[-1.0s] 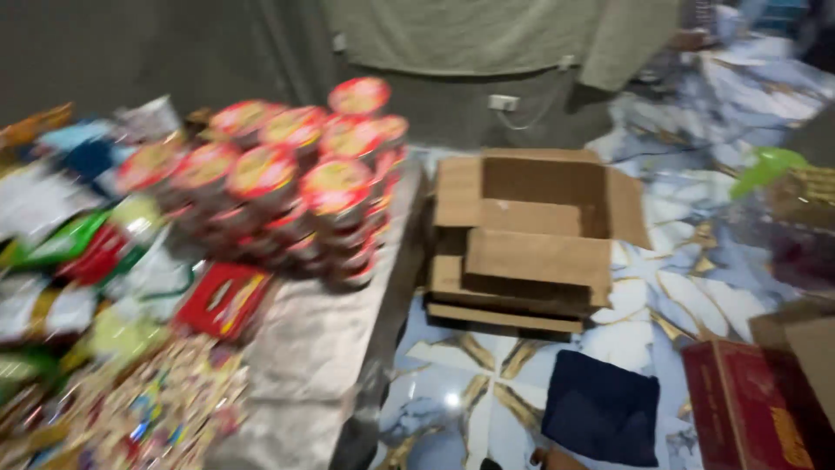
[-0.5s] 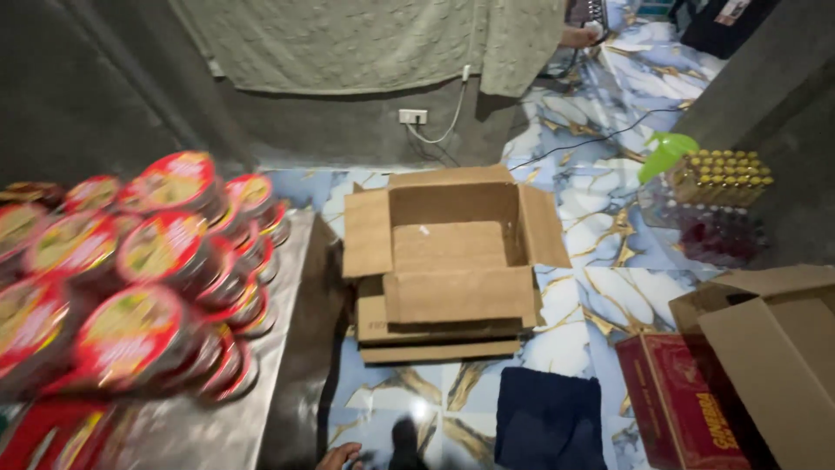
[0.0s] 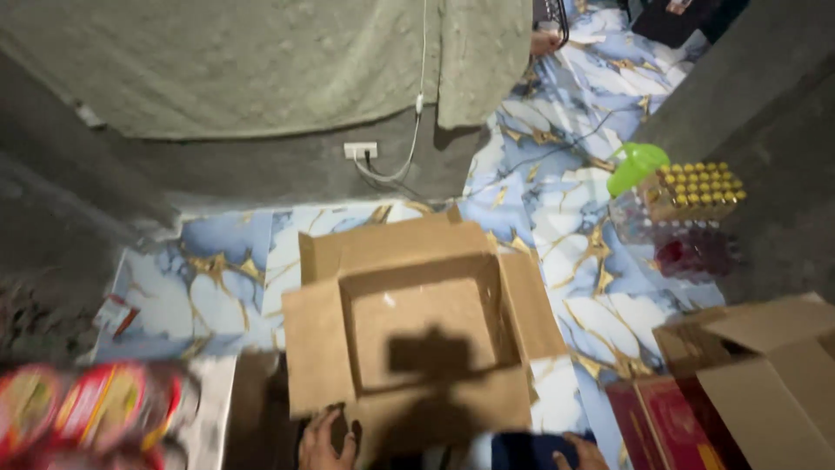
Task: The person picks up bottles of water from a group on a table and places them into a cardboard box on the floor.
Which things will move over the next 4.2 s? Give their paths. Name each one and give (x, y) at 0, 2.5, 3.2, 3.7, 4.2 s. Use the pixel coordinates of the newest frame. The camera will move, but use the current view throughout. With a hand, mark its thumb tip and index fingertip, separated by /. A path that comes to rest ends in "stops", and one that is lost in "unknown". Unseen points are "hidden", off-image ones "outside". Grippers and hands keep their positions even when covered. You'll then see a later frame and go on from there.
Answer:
open brown cardboard box: (420, 333) outside outside outside outside
left hand: (350, 436)/(335, 410) outside unknown
right hand: (555, 451)/(565, 433) outside outside outside outside

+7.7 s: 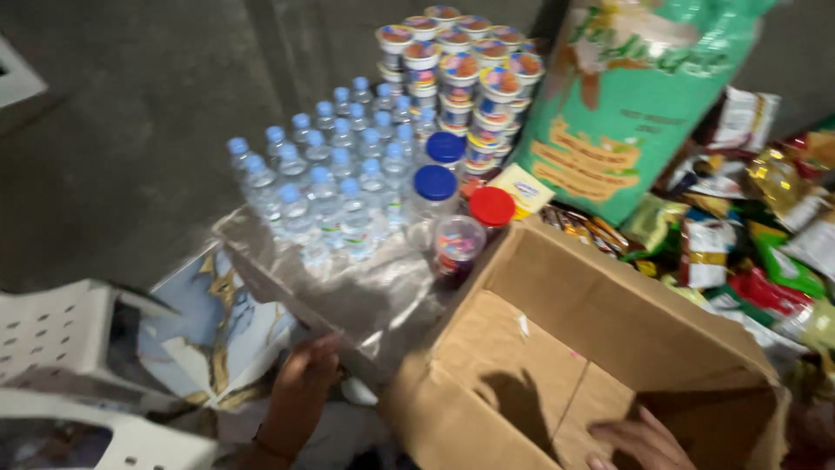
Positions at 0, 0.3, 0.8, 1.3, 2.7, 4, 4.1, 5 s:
water bottle with blue cap: (305, 232) (305, 232) (305, 232) (305, 261) (472, 259) (538, 326) (532, 322) (519, 319)
water bottle with blue cap: (269, 202) (269, 202) (269, 202) (285, 235) (329, 225) (522, 425) (528, 432) (523, 418)
left hand: (328, 358)/(334, 344) (299, 317)/(297, 300) (282, 220)/(265, 192) (308, 233)/(296, 209) (316, 209)/(328, 194) (550, 450)/(544, 407) (556, 459)/(549, 415) (552, 444)/(544, 400)

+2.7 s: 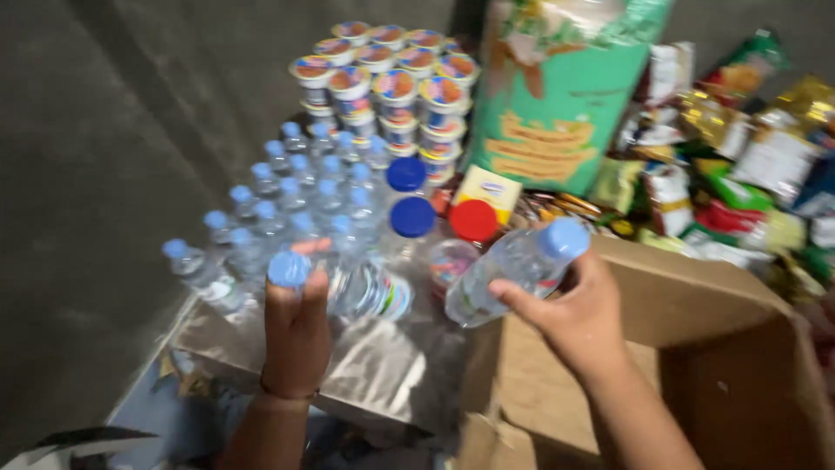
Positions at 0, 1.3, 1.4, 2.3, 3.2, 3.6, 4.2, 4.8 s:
water bottle with blue cap: (506, 277) (553, 307) (544, 304) (536, 302) stops
water bottle with blue cap: (346, 287) (586, 409) (592, 412) (581, 400) (577, 392) (586, 375) (554, 314) (554, 314)
left hand: (322, 273)/(323, 250) (618, 426)/(593, 386) (626, 431)/(599, 391) (616, 419)/(590, 379) (601, 403)/(584, 370) (607, 362)/(583, 338) (572, 296)/(551, 266) (568, 301)/(561, 268)
right hand: (494, 291)/(530, 236) (546, 319)/(556, 285) (533, 316)/(539, 285) (537, 318)/(550, 273) (681, 443)/(681, 441) (672, 441)/(674, 442) (662, 432)/(665, 438) (660, 435)/(662, 443)

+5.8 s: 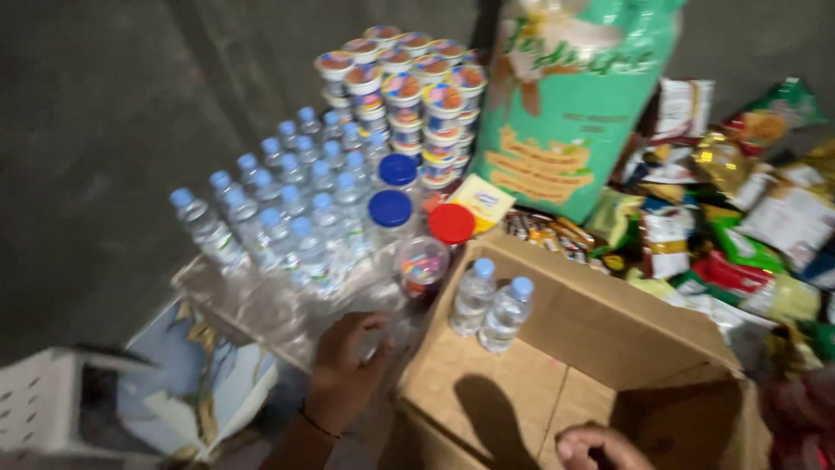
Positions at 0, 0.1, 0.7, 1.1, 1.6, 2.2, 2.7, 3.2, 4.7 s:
water bottle with blue cap: (313, 261) (313, 261) (313, 261) (322, 257) (322, 250) (332, 257) (607, 378) (600, 409) (489, 352)
water bottle with blue cap: (283, 248) (283, 248) (283, 248) (288, 248) (299, 241) (276, 244) (430, 306) (483, 352) (478, 448)
left hand: (390, 340)/(381, 318) (356, 332)/(348, 311) (268, 237)/(247, 214) (293, 239)/(281, 213) (305, 254)/(288, 216) (290, 264)/(270, 218) (436, 341)/(421, 266) (501, 382)/(487, 314) outside/(494, 405)
right hand: (566, 448)/(566, 445) (541, 423)/(543, 416) (314, 260)/(336, 228) (307, 258)/(337, 227) (305, 262)/(335, 226) (315, 269)/(359, 234) (585, 398)/(650, 357) (580, 416)/(624, 386) (481, 376)/(498, 324)

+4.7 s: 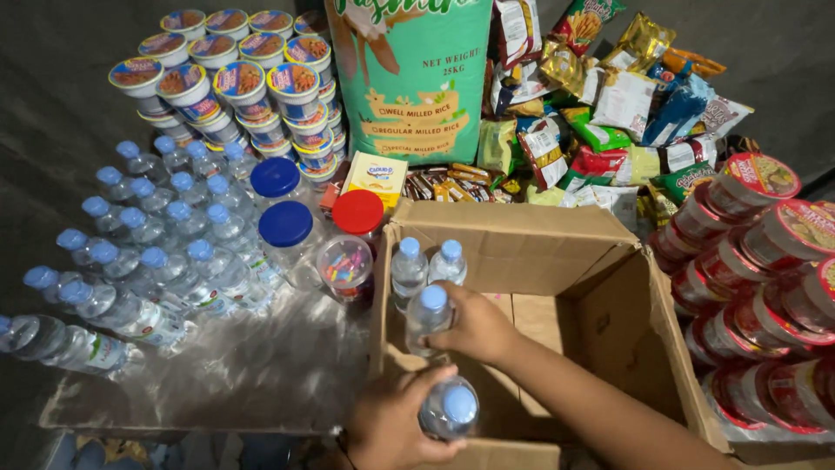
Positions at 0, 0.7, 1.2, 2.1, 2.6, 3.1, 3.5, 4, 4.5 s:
water bottle with blue cap: (428, 321) (403, 312) (403, 310) (388, 306) stops
water bottle with blue cap: (447, 409) (449, 410) (448, 406) (442, 406) (446, 388) (452, 318) (443, 312) stops
left hand: (458, 443)/(449, 368) (458, 445)/(452, 369) (458, 442)/(448, 367) (452, 437)/(443, 364) (458, 427)/(451, 374) (452, 350)/(457, 291) (440, 338)/(443, 283) (441, 325)/(443, 268) (445, 313)/(443, 272)
right hand: (429, 343)/(429, 288) (402, 332)/(408, 279) (404, 328)/(415, 275) (503, 368)/(508, 368) (506, 364)/(509, 364) (505, 366)/(508, 365) (503, 368)/(505, 369) stops

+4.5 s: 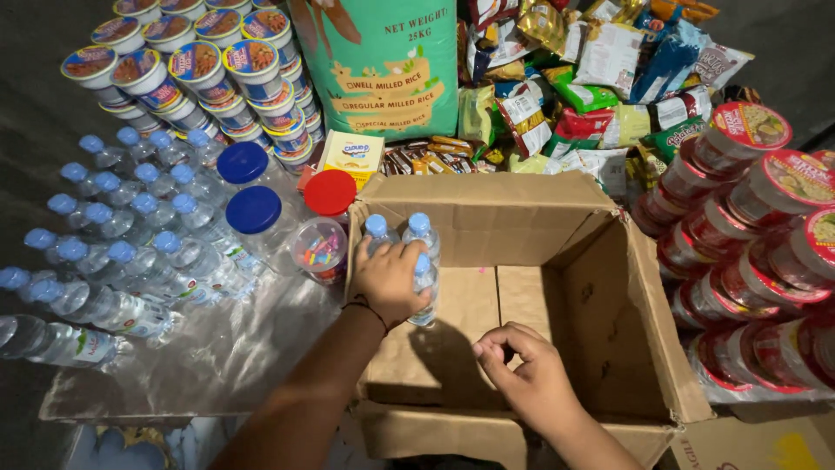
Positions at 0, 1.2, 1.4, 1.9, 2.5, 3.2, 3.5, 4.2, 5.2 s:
water bottle with blue cap: (423, 289) (363, 287) stops
water bottle with blue cap: (111, 311) (111, 311) (111, 311) (111, 311) (55, 296) (73, 307) (58, 299) (250, 277) (476, 335)
water bottle with blue cap: (59, 342) (59, 342) (59, 342) (59, 342) outside (28, 324) (7, 328) (115, 310) (366, 386)
left hand: (427, 292)/(423, 250) (363, 322)/(359, 300) (294, 312)/(293, 290) (49, 318)/(10, 306) (67, 314)/(1, 294) (95, 327)/(37, 314) (82, 333)/(42, 306) (199, 337)/(142, 268) (386, 421)/(365, 346)
right hand: (478, 351)/(482, 350) (444, 338)/(444, 336) (375, 315)/(375, 308) (129, 308)/(144, 262) (88, 312)/(101, 258) (111, 329)/(113, 272) (91, 325)/(107, 266) (259, 325)/(332, 207) (471, 363)/(509, 302)

